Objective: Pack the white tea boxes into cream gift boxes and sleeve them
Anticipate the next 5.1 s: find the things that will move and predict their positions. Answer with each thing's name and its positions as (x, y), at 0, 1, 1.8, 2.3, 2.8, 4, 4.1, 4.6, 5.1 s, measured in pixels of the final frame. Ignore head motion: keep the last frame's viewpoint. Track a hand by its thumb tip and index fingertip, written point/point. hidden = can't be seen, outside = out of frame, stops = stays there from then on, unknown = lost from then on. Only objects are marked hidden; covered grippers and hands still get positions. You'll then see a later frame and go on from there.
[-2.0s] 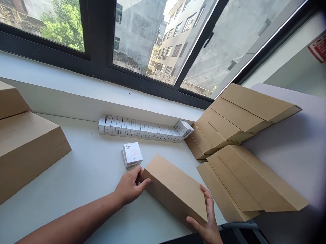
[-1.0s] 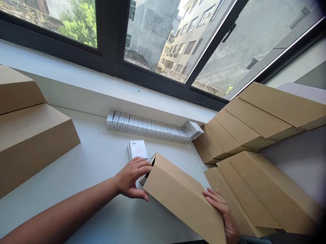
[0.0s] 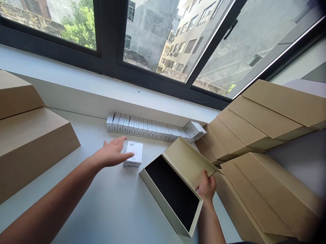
cream gift box with hinged lid: (176, 186) (176, 186) (172, 192) (171, 191) (172, 191) (167, 187) (167, 188) (167, 188) (166, 191)
pair of white tea boxes: (133, 154) (142, 152) (159, 194) (142, 179) (155, 198) (147, 190) stops
pair of white tea boxes: (113, 123) (113, 123) (113, 123) (113, 123) (113, 123) (110, 121) (110, 121) (103, 118) (107, 124)
left hand: (134, 153)/(130, 141) (134, 163)/(147, 144) (158, 210)/(167, 182) (170, 214)/(159, 203) (166, 188)/(159, 185) (117, 126)/(110, 121) (116, 126)/(109, 121) (107, 125)/(101, 121) (109, 132)/(105, 121)
right hand: (205, 168)/(203, 169) (202, 169)/(202, 165) (196, 169)/(192, 166) stops

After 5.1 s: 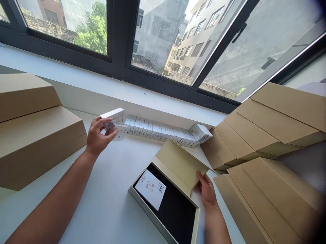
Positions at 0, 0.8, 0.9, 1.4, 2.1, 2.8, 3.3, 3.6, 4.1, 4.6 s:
pair of white tea boxes: (115, 123) (130, 147) (127, 149) (122, 151) (120, 157) (127, 161) (129, 150) (150, 159) (187, 194) (183, 197)
left hand: (117, 130)/(113, 120) (128, 155)/(134, 160) (122, 151)/(131, 154) (109, 146)/(117, 140) (121, 141)/(118, 138) (122, 173)/(127, 152) (128, 162)/(123, 141) (147, 175)/(144, 147) (184, 219)/(176, 167) (178, 222)/(176, 174)
right hand: (198, 172)/(196, 170) (198, 171)/(196, 168) (198, 171)/(196, 168) (198, 171)/(196, 168) (198, 171)/(196, 168) (198, 171)/(196, 168) (204, 171)/(202, 167) (219, 180)/(213, 166) (192, 194)/(188, 172) (196, 194)/(190, 174)

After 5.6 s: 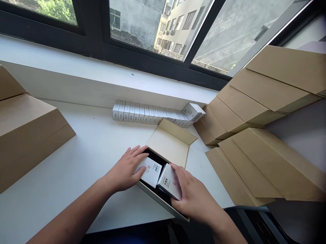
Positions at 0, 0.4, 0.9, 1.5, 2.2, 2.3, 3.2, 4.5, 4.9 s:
cream gift box with hinged lid: (165, 169) (165, 169) (164, 168) (163, 165) (164, 162) (163, 158) (154, 157) outside outside
pair of white tea boxes: (170, 182) (169, 184) (168, 190) (169, 185) (170, 178) (170, 178) hidden hidden hidden
left hand: (146, 168)/(149, 156) (148, 169)/(149, 158) (137, 168)/(150, 160) (139, 165)/(148, 154) (136, 157)/(141, 146) (134, 154)/(139, 144) (138, 181)/(135, 143) unknown
right hand: (175, 196)/(168, 167) (167, 199)/(166, 169) (163, 186)/(161, 169) (170, 181)/(167, 164) (191, 132)/(196, 133) (195, 129)/(201, 130) (185, 154)/(168, 146) (130, 163)/(135, 146) (143, 161)/(148, 141)

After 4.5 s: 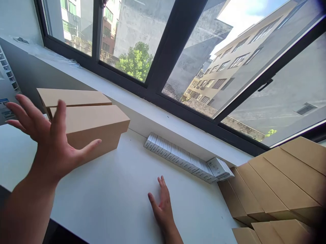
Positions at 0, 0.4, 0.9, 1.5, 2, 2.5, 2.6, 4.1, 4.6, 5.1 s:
pair of white tea boxes: (150, 142) (150, 142) (151, 141) (148, 138) (151, 152) (171, 184) (169, 184) (165, 185) (164, 181) (155, 162)
cream gift box with hinged lid: (288, 232) (288, 232) (288, 232) (288, 232) (288, 232) (288, 232) (288, 232) (288, 232) outside outside
left hand: (104, 142)/(71, 101) (151, 152)/(156, 142) (154, 148)/(153, 142) (149, 144)/(146, 138) (149, 156)/(141, 150) (169, 191)/(162, 178) (171, 189)/(163, 178) (163, 196)/(170, 178) (162, 195)/(167, 179) (153, 170)/(156, 158)
right hand: (150, 194)/(159, 178) (166, 198)/(172, 179) (177, 199)/(173, 178) (167, 192)/(169, 180) (162, 189)/(167, 178) (182, 187)/(175, 180) (179, 186)/(176, 179) unknown

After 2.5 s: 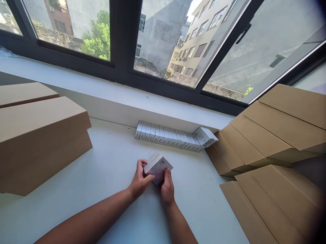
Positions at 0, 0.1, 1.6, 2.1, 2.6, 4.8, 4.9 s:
pair of white tea boxes: (158, 167) (157, 168) (152, 170) (151, 167) (138, 151) stops
cream gift box with hinged lid: (288, 202) (288, 202) (288, 202) (256, 214) (242, 220) hidden hidden
left hand: (154, 176)/(147, 165) (156, 174)/(147, 164) (151, 182)/(155, 162) (150, 181)/(152, 164) (137, 159)/(138, 146) (144, 134)/(139, 123) (143, 136)/(138, 121)

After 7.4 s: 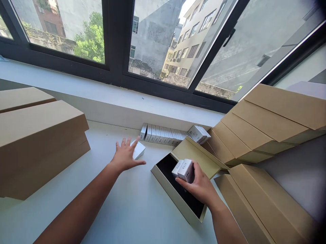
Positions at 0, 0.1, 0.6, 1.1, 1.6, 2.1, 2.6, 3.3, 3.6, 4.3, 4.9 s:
pair of white tea boxes: (138, 150) (138, 149) (133, 146) (138, 150) (152, 153) (162, 185) (171, 195) (162, 200) (160, 200) (151, 191) (143, 189)
cream gift box with hinged lid: (187, 178) (187, 178) (187, 178) (187, 178) (187, 178) (176, 185) (175, 188) (175, 188) (175, 188) (171, 191) (168, 196)
pair of white tea boxes: (184, 170) (184, 175) (185, 187) (189, 189) (185, 189) (179, 216) (181, 220) stops
left hand: (147, 162)/(142, 142) (142, 159)/(134, 140) (134, 147)/(125, 134) (139, 161)/(134, 142) (145, 163)/(150, 144) (150, 197)/(160, 179) (159, 209)/(168, 188) (162, 212)/(168, 195) (176, 219)/(166, 200) (177, 223)/(163, 202) (161, 207)/(160, 207)
right hand: (179, 177)/(186, 162) (179, 180)/(184, 166) (187, 198)/(187, 188) (185, 187)/(185, 175) (172, 181)/(179, 190) (166, 204)/(165, 203) (214, 180)/(211, 179) (195, 178)/(194, 175) (195, 178)/(194, 176) (191, 165)/(195, 162) (189, 160)/(190, 160)

